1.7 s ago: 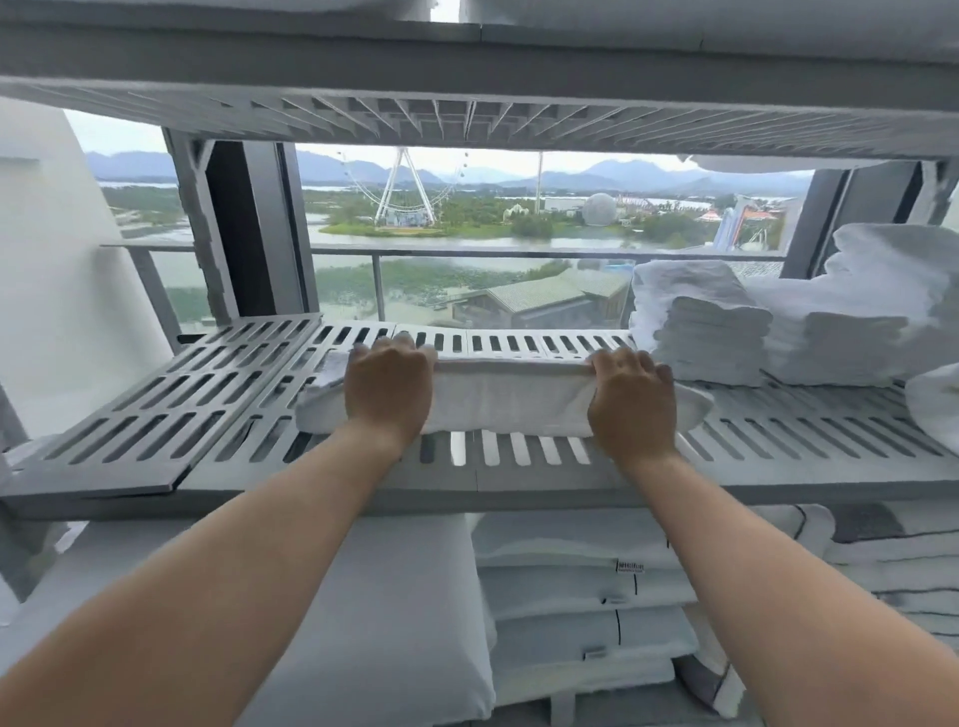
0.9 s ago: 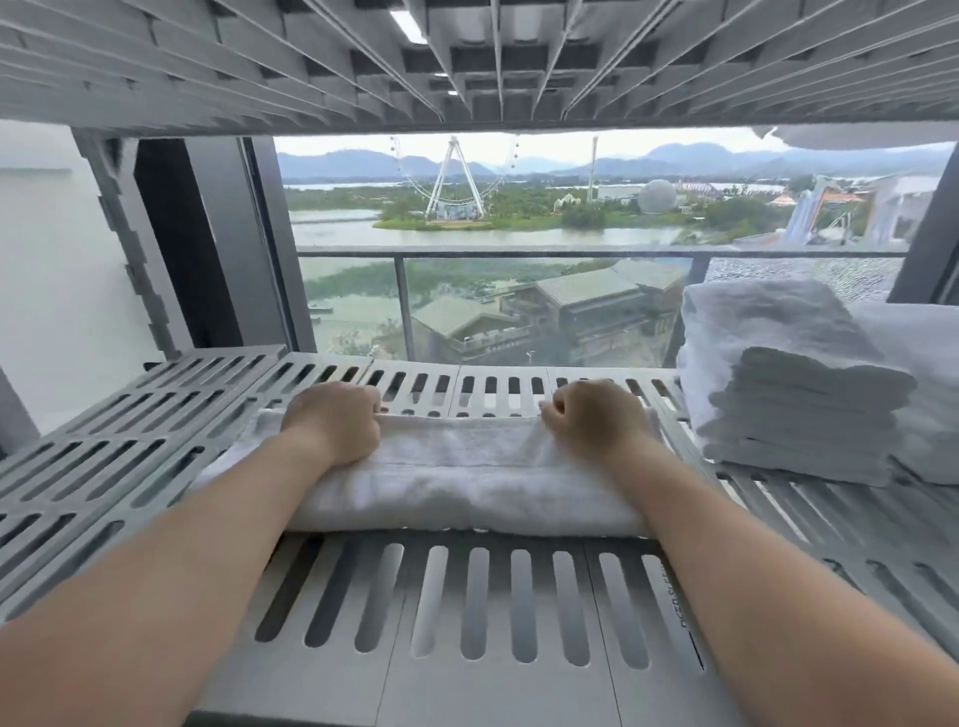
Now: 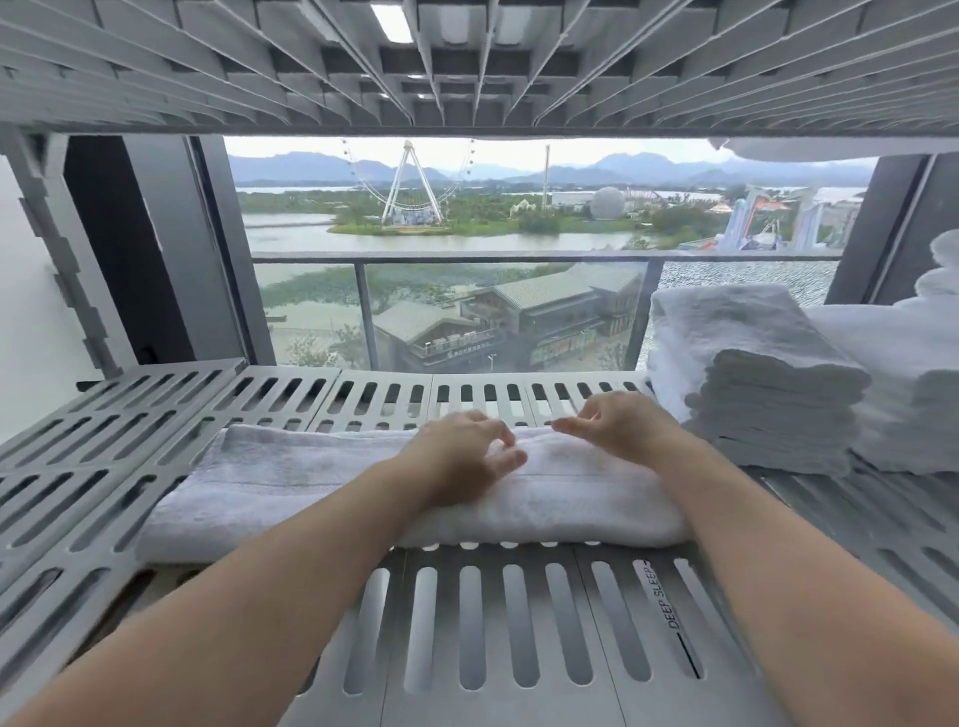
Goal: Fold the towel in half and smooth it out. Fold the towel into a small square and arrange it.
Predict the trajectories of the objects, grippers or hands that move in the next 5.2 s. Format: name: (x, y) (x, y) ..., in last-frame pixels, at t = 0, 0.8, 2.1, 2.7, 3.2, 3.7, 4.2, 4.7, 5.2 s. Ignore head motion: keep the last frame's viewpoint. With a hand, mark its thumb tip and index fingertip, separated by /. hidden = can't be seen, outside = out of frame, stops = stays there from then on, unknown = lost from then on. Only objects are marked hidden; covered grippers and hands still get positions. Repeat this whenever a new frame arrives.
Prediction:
white towel: (427, 487) (441, 493) (394, 498) (244, 495) (251, 486) (250, 487) (249, 534) (264, 578) (289, 576)
left hand: (523, 453)/(513, 441) (544, 476)/(523, 432) (373, 470)/(378, 444) (166, 384)/(247, 422) (193, 372)/(231, 393) (269, 437)/(282, 442) (235, 489)/(260, 482) (253, 612)/(277, 524) (274, 604)/(300, 492)
right hand: (555, 419)/(604, 440) (587, 444)/(616, 456) (395, 343)/(395, 340) (233, 426)/(231, 438) (200, 457)/(200, 492) (173, 500)/(174, 483) (222, 579)/(232, 591) (372, 591)/(430, 534) (392, 574)/(415, 482)

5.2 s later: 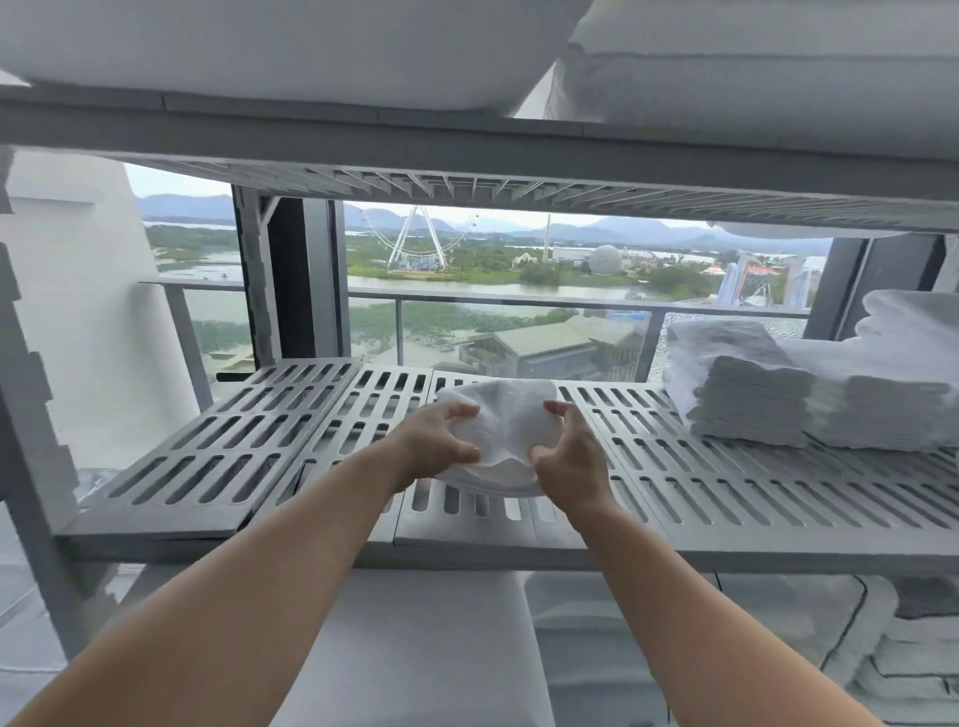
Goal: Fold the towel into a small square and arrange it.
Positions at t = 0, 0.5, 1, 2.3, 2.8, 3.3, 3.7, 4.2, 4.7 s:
white towel: (505, 432) (638, 388) (807, 359) (794, 342) (801, 341) (810, 338) stops
left hand: (480, 460)/(480, 410) (642, 430)/(645, 369) (807, 391)/(815, 338) (858, 358)/(835, 350) (869, 361)/(862, 357) (882, 375)/(861, 350) outside outside outside
right hand: (540, 451)/(548, 406) (721, 427)/(726, 370) (898, 400)/(906, 347) (902, 355)/(885, 336) (912, 353)/(897, 337) (935, 362)/(925, 342) outside outside outside

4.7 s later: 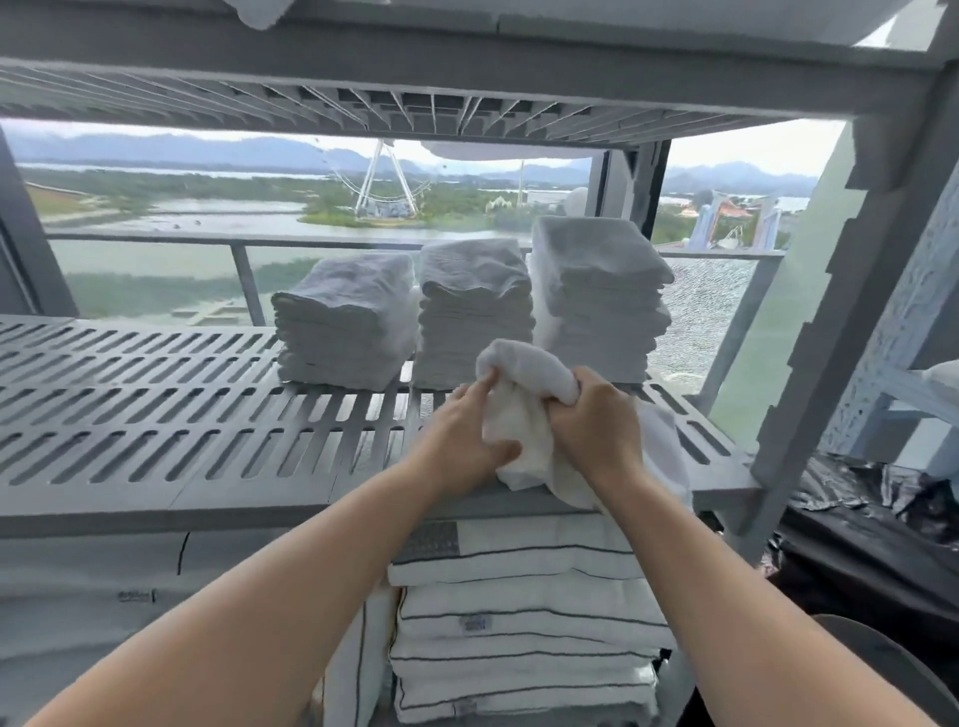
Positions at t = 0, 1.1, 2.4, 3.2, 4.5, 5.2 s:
white towel with small label: (551, 424) outside outside (12, 387) outside outside
left hand: (517, 444)/(488, 366) outside outside outside (65, 368)/(80, 385) (22, 368)/(37, 371)
right hand: (558, 391)/(562, 399) outside/(7, 399) (69, 387)/(118, 360) (175, 312)/(182, 318) (182, 334)/(193, 345) (111, 381)/(127, 403)

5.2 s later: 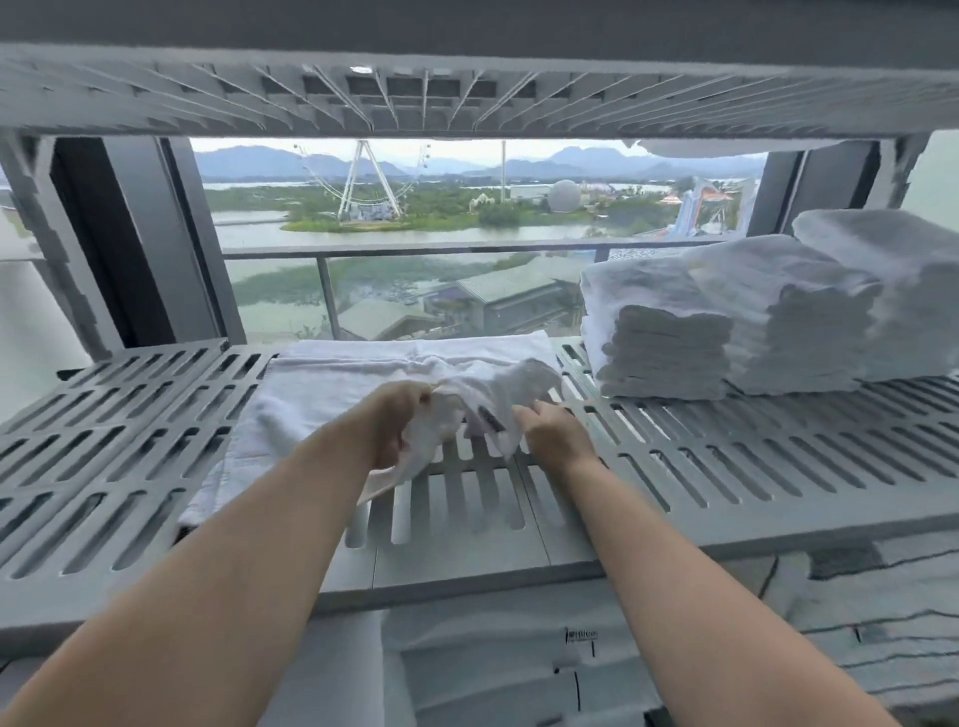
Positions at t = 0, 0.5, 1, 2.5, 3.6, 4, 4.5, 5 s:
white towel with small label: (382, 408) (399, 412) (431, 431) (434, 432) (436, 429) stops
left hand: (431, 402)/(449, 404) (472, 414)/(452, 449) (607, 507)/(594, 466) (594, 455)/(606, 427) (599, 454)/(615, 411) (581, 450)/(580, 449) (563, 455)/(546, 467) (438, 476)/(453, 480)
right hand: (517, 410)/(512, 431) (562, 379)/(569, 368) (611, 435)/(608, 434) (628, 445)/(611, 465) (614, 427)/(610, 451) (638, 443)/(624, 427) (629, 437)/(613, 431) (630, 448)/(617, 438)

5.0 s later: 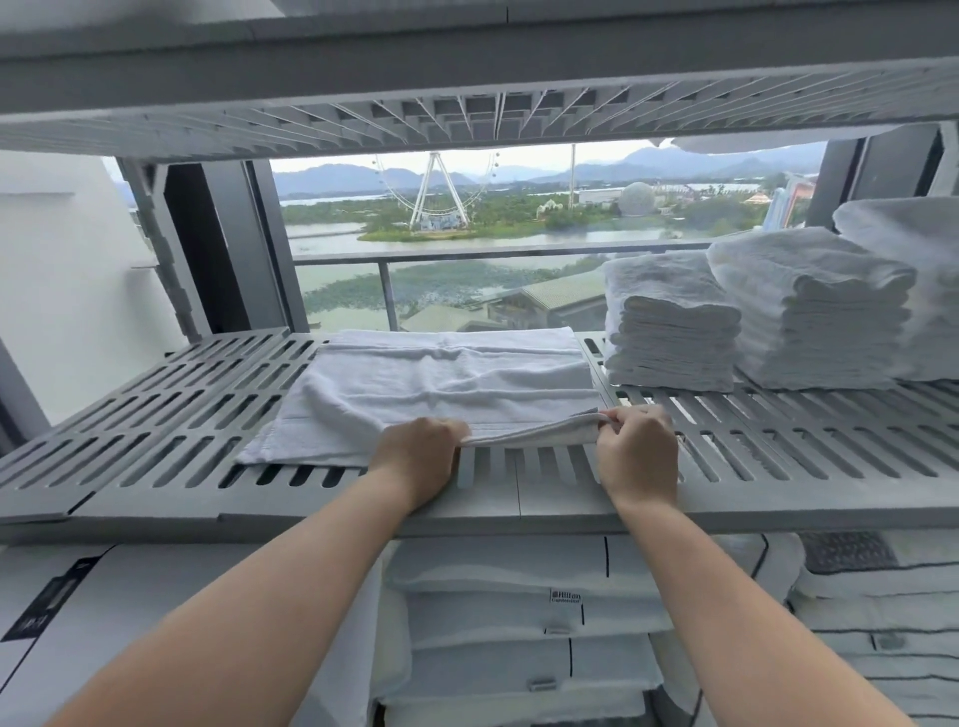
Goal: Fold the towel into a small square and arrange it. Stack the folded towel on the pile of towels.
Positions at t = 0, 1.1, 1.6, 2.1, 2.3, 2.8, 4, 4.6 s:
white towel with small label: (437, 393) (414, 395) (390, 397) (398, 397) (401, 398) (399, 398) (402, 393) (420, 397)
left hand: (439, 439)/(453, 445) (301, 441)/(305, 443) (259, 441)/(267, 447) (251, 436)/(256, 441) (257, 453)/(262, 450) (222, 448)/(245, 454) (257, 419)/(273, 416) (245, 441)/(258, 451)
right hand: (614, 425)/(605, 417) (351, 445)/(358, 434) (331, 459)/(351, 442) (340, 460)/(347, 438) (343, 458)/(348, 439) (336, 465)/(348, 449) (422, 456)/(405, 435) (574, 458)/(550, 449)

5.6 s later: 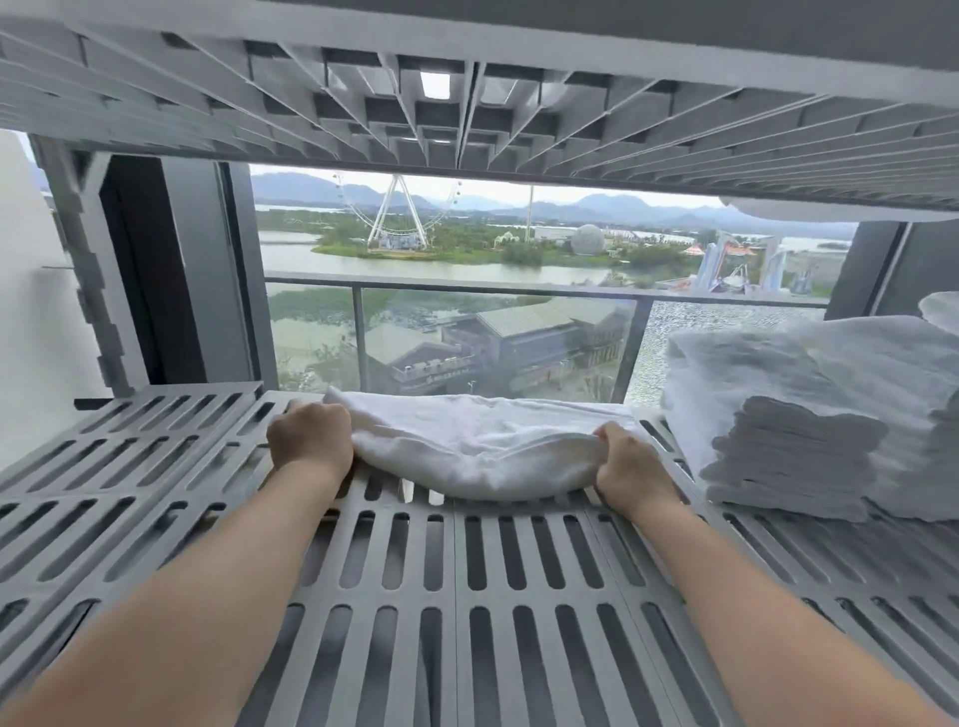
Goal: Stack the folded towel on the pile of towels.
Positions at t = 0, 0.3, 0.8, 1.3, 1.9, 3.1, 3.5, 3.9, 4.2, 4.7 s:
white towel with small label: (477, 442) (465, 423) (473, 420) (477, 443) (475, 487) (476, 533) (476, 533) (464, 519) (457, 522) (485, 603)
left hand: (315, 431)/(321, 429) (296, 423)/(309, 422) (270, 439)/(283, 441) (259, 490)/(285, 489) (190, 637)/(200, 599) (398, 442)/(401, 438) (426, 406)/(408, 406) (392, 402)/(402, 383) (382, 396)/(390, 394) (387, 412)/(389, 412)
right hand: (616, 468)/(598, 441) (615, 414)/(616, 409) (672, 467)/(648, 460) (707, 537)/(675, 530) (838, 675)/(777, 647) (572, 457)/(568, 463) (543, 402)/(539, 407) (552, 402)/(525, 380) (557, 405)/(543, 404) (590, 444)/(584, 444)

